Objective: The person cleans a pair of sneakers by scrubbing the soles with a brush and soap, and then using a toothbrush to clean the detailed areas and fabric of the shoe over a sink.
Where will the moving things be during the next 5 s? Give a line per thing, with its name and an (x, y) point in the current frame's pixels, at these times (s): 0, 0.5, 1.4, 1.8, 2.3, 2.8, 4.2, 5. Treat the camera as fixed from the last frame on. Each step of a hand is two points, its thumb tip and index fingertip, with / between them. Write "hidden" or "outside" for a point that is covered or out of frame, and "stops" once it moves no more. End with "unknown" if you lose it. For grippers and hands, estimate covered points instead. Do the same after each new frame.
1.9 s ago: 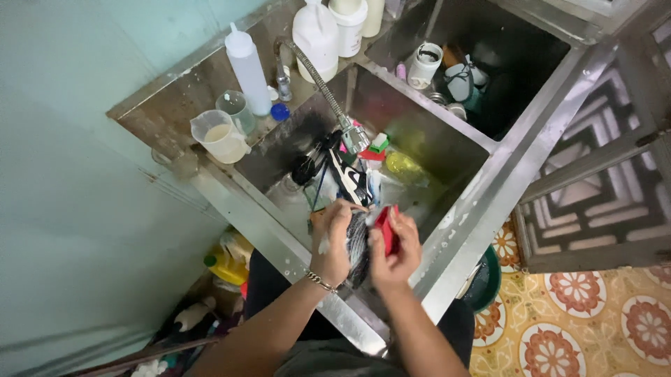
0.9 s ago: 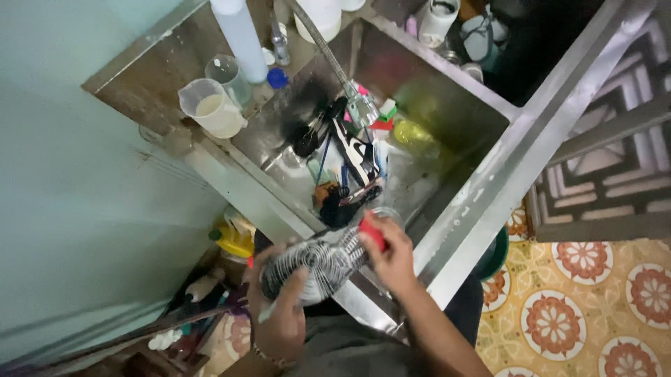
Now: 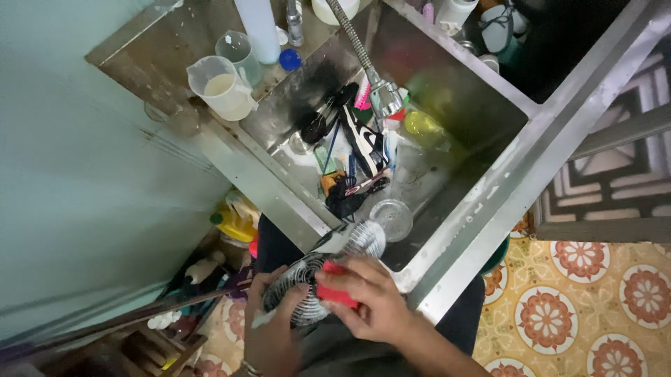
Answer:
black and white sneaker: (325, 272) (343, 270) (364, 267) (354, 270) (341, 253) (352, 247) (355, 251) (373, 251)
red scrub brush: (337, 285) (389, 234) (387, 272) (407, 217) (405, 225) (402, 233) (396, 238) (367, 326)
left hand: (305, 285)/(291, 270) (326, 289)/(321, 255) (340, 277)/(345, 255) (325, 289)/(331, 259) (324, 307)/(342, 286) (321, 290)/(345, 277) (355, 290)/(355, 280) (378, 308)/(347, 249)
right hand: (342, 279)/(335, 266) (373, 250)/(365, 235) (377, 278)/(374, 269) (398, 220)/(400, 215) (376, 215)/(381, 212) (413, 225)/(410, 228) (400, 220)/(404, 237) (374, 284)/(380, 304)

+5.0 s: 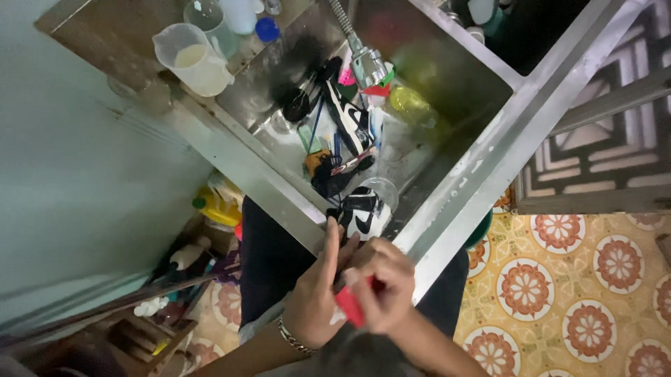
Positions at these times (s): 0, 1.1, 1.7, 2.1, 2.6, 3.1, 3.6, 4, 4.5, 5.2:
black and white sneaker: (356, 228) (329, 231) (322, 228) (321, 226) (340, 229) (351, 232) (351, 236) (380, 251) (392, 239) (348, 228)
red scrub brush: (351, 302) (373, 216) (354, 236) (379, 207) (421, 239) (398, 283) (406, 287) (458, 269) (451, 236) (375, 248)
left hand: (363, 284)/(330, 227) (326, 273)/(329, 251) (314, 266)/(317, 237) (334, 250)/(336, 211) (380, 251)/(408, 209) (416, 254)/(421, 223) (409, 270)/(424, 232) (436, 270)/(446, 250) (400, 274)/(408, 246) (346, 290)/(331, 245)
right hand: (357, 260)/(364, 279) (373, 195)/(375, 213) (362, 209)/(367, 224) (389, 189)/(390, 204) (437, 213)/(431, 234) (421, 252)/(414, 265) (445, 256)/(430, 267) (486, 246)/(472, 263) (465, 216)/(463, 234) (382, 229)/(381, 245)

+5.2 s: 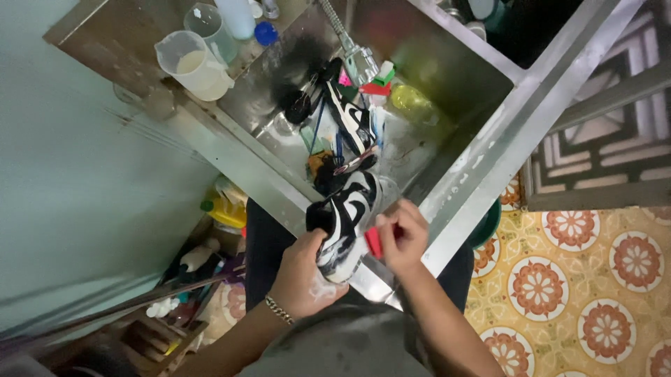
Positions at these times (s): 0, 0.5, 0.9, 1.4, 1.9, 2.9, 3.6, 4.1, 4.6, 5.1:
black and white sneaker: (348, 223) (346, 249) (335, 248) (324, 251) (315, 217) (333, 232) (367, 229) (376, 223) (376, 230) (381, 227)
red scrub brush: (373, 242) (364, 277) (379, 243) (383, 225) (371, 172) (417, 202) (401, 223) (381, 240) (411, 219) (371, 261)
left hand: (347, 286)/(331, 240) (334, 299)/(326, 252) (323, 300)/(315, 241) (313, 293)/(317, 249) (296, 285)/(283, 258) (331, 224)/(332, 240) (348, 212)/(369, 223) (359, 206)/(385, 212) (359, 207)/(389, 213) (362, 207)/(379, 225)
right hand: (379, 223)/(379, 239) (374, 240)/(376, 256) (390, 220)/(387, 237) (392, 199)/(397, 218) (368, 179)/(380, 158) (422, 202)/(426, 180) (387, 235)/(394, 211) (371, 246)/(375, 226) (386, 237)/(393, 221) (364, 271)/(359, 250)

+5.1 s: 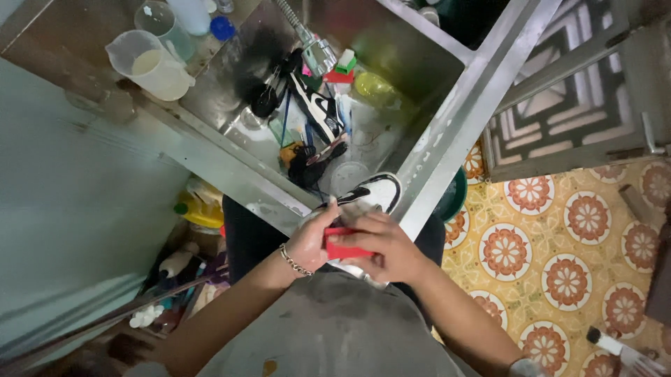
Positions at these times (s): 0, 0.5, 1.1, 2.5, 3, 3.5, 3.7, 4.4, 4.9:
black and white sneaker: (354, 213) (349, 216) (351, 213) (344, 200) (344, 213) (356, 210) (353, 209) stops
red scrub brush: (347, 244) (365, 207) (361, 204) (387, 141) (372, 201) (377, 203) (353, 231) (360, 224) (353, 223)
left hand: (335, 196)/(352, 211) (329, 197)/(359, 205) (310, 182)/(366, 196) (330, 206)/(334, 208) (342, 192)/(338, 210) (348, 192)/(359, 201) (347, 200)/(355, 204) (348, 194)/(352, 209) (348, 192)/(346, 210)
right hand: (342, 254)/(336, 235) (355, 220)/(357, 202) (349, 216)/(352, 196) (385, 149)/(383, 125) (369, 215)/(368, 187) (370, 186)/(381, 195) (349, 208)/(366, 214) (356, 202)/(371, 212) (356, 199)/(366, 208)

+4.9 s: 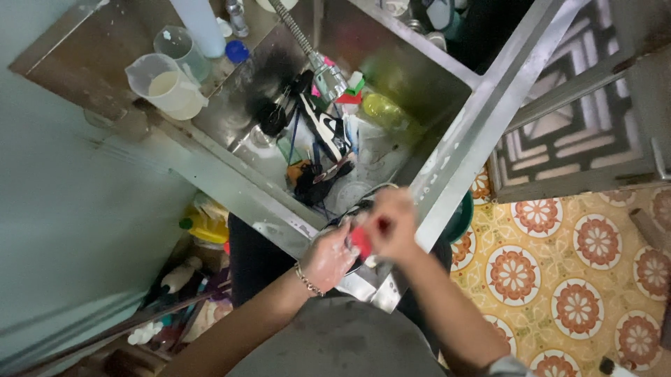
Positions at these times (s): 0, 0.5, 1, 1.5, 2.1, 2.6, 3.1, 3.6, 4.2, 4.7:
black and white sneaker: (359, 222) (361, 221) (361, 223) (362, 223) (366, 223) (364, 222) (364, 228) (365, 227) (365, 226) (364, 167)
red scrub brush: (360, 241) (368, 238) (355, 239) (372, 229) (449, 182) (360, 121) stops
left hand: (355, 210)/(353, 228) (356, 217)/(355, 228) (352, 217)/(356, 223) (355, 215)/(361, 222) (360, 210)/(358, 221) (355, 218)/(351, 224) (357, 258)/(349, 261) (363, 238)/(363, 231) (355, 256)/(351, 250) (352, 168)/(359, 178)
right hand: (363, 217)/(373, 226) (364, 218)/(377, 229) (360, 212)/(372, 225) (372, 212)/(381, 223) (464, 170)/(457, 179) (405, 177)/(406, 161) (399, 196)/(395, 175) (400, 197)/(398, 176) (400, 200)/(395, 173) (385, 164)/(361, 166)

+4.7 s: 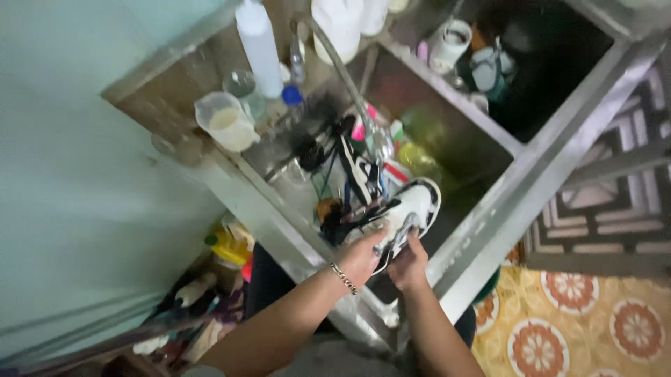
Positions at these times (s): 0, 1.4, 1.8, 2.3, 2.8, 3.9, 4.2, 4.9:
black and white sneaker: (396, 223) (398, 197) (400, 194) (407, 186) (420, 183) (439, 170) (443, 176) (325, 193)
left hand: (385, 224)/(390, 235) (354, 205)/(357, 210) (375, 203)/(376, 197) (383, 201)/(385, 191) (392, 210)/(391, 202) (323, 92)/(320, 80) (314, 101)/(310, 77) (312, 216)/(297, 215)
right hand: (417, 224)/(391, 219) (410, 191)/(396, 191) (412, 189)/(397, 184) (419, 187)/(416, 174) (457, 171)/(436, 164) (425, 175)/(463, 162) (443, 174)/(457, 168) (393, 166)/(378, 176)

